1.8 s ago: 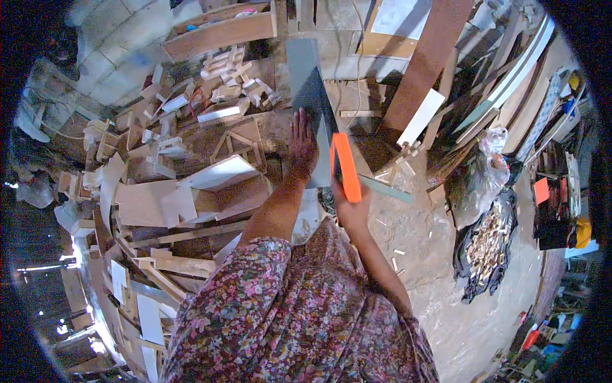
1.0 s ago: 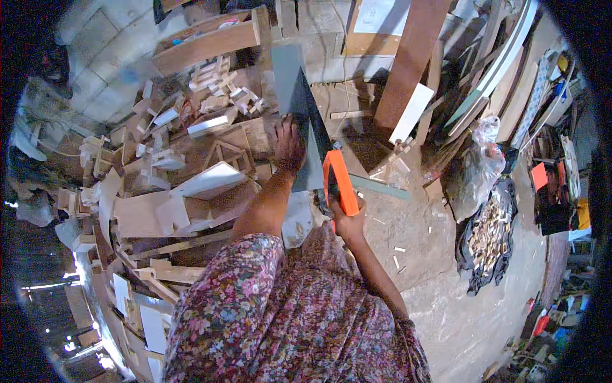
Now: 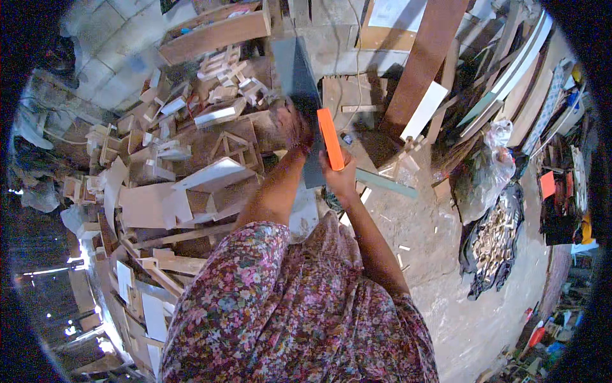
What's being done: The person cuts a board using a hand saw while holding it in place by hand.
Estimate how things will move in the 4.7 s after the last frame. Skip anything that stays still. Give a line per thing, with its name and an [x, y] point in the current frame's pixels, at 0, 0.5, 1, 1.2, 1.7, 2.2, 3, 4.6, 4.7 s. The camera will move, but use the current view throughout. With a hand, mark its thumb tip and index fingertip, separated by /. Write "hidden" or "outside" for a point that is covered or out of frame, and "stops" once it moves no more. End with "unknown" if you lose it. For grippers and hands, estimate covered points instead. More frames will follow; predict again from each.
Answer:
hand saw with orange handle: [322, 117] [326, 122] [341, 143] [340, 142] [333, 149] [351, 155] [357, 257] [347, 280] [348, 288]
wide grey-green board: [302, 107] [306, 110] [318, 115] [317, 113] [312, 113] [316, 117] [324, 197] [319, 217] [319, 219]
left hand: [301, 115]/[292, 106] [303, 95]/[285, 106] [310, 99]/[293, 109] [308, 96]/[293, 108] [304, 96]/[278, 103] [310, 103]/[290, 109] [317, 189]/[308, 194] [311, 200]/[306, 182] [310, 199]/[305, 182]
right hand: [320, 156]/[323, 157] [322, 159]/[327, 162] [337, 191]/[341, 196] [336, 183]/[339, 190] [326, 197]/[331, 202] [352, 197]/[355, 204] [354, 298]/[356, 303] [342, 319]/[346, 312] [348, 323]/[352, 316]

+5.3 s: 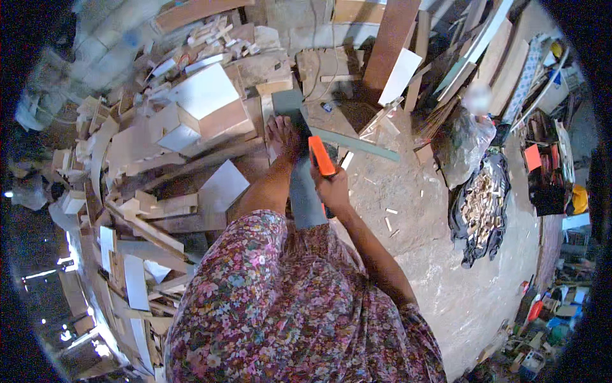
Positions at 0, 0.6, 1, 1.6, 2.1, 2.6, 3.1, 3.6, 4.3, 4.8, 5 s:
hand saw with orange handle: [314, 144] [322, 163] [326, 176] [319, 154] [318, 157] [325, 170] [318, 147] [325, 156] [323, 162] [320, 150] [335, 180]
right hand: [312, 167]/[317, 175] [326, 195]/[329, 198] [331, 216]/[335, 221] [318, 184]/[323, 193] [318, 189]/[325, 191] [327, 210]/[330, 210] [319, 181]/[322, 181] [324, 191]/[324, 187] [325, 203]/[327, 200] [323, 184]/[324, 184] [336, 217]/[337, 220]

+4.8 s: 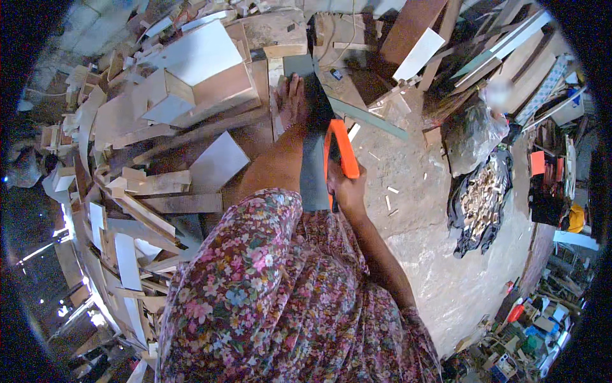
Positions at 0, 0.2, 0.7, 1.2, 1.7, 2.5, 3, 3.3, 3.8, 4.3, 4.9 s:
hand saw with orange handle: [334, 128] [349, 167] [338, 145] [334, 131] [335, 124] [346, 168] [341, 154] [335, 126] [335, 136] [341, 162] [341, 157]
right hand: [333, 168]/[334, 168] [346, 210]/[346, 212] [335, 194]/[338, 190] [335, 172]/[338, 181] [331, 157]/[334, 163] [343, 217]/[344, 215] [341, 205]/[342, 202] [329, 163]/[331, 164] [333, 176]/[337, 175] [341, 200]/[345, 207] [342, 196]/[347, 203]

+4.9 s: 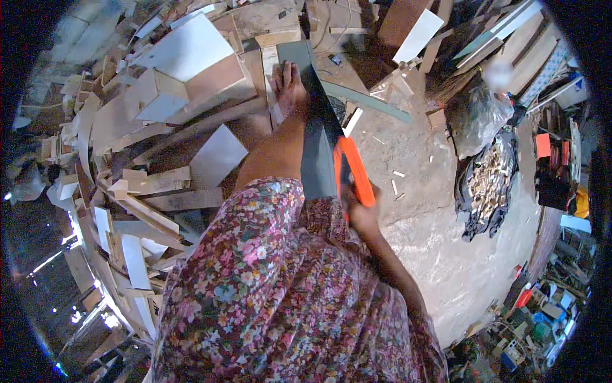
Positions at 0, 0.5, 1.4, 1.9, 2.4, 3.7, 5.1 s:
hand saw with orange handle: [342, 143] [348, 157] [329, 108] [330, 115] [329, 113] [349, 153] [355, 164]
left hand: [297, 84]/[293, 66] [295, 83]/[292, 66] [301, 83]/[296, 65] [299, 84]/[293, 68] [304, 103]/[300, 88] [302, 97]/[296, 82] [300, 84]/[293, 74]
right hand: [344, 183]/[351, 191] [349, 203]/[354, 209] [328, 144]/[330, 139] [329, 160]/[333, 162] [322, 148]/[326, 148] [347, 202]/[352, 208] [357, 212]/[356, 204]

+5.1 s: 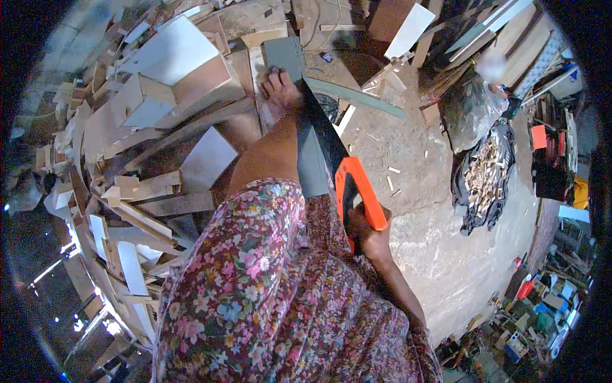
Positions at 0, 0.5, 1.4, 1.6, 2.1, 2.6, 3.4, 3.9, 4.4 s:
hand saw with orange handle: [346, 162] [340, 159] [321, 108] [323, 120] [320, 110] [324, 112] [337, 143] [324, 116] [337, 140]
right hand: [350, 211]/[349, 203] [342, 211]/[348, 219] [322, 141]/[327, 145] [325, 165]/[326, 159] [319, 145]/[321, 142] [325, 148]/[329, 152] [338, 192]/[340, 190] [322, 156]/[326, 154] [335, 183]/[338, 185]

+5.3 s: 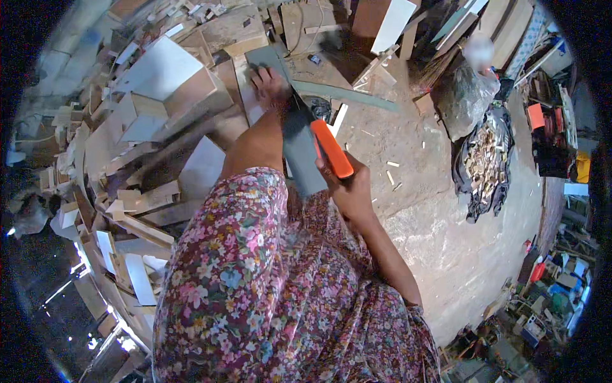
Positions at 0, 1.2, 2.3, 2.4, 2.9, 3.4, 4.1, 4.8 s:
hand saw with orange handle: [316, 127] [309, 114] [317, 129] [306, 109] [323, 137] [333, 149] [332, 149] [314, 124]
right hand: [315, 163]/[322, 160] [314, 145]/[317, 145] [324, 164]/[329, 170] [311, 140]/[312, 143] [331, 176]/[334, 175] [343, 194]/[343, 188] [342, 188]/[344, 187] [316, 162]/[320, 158]

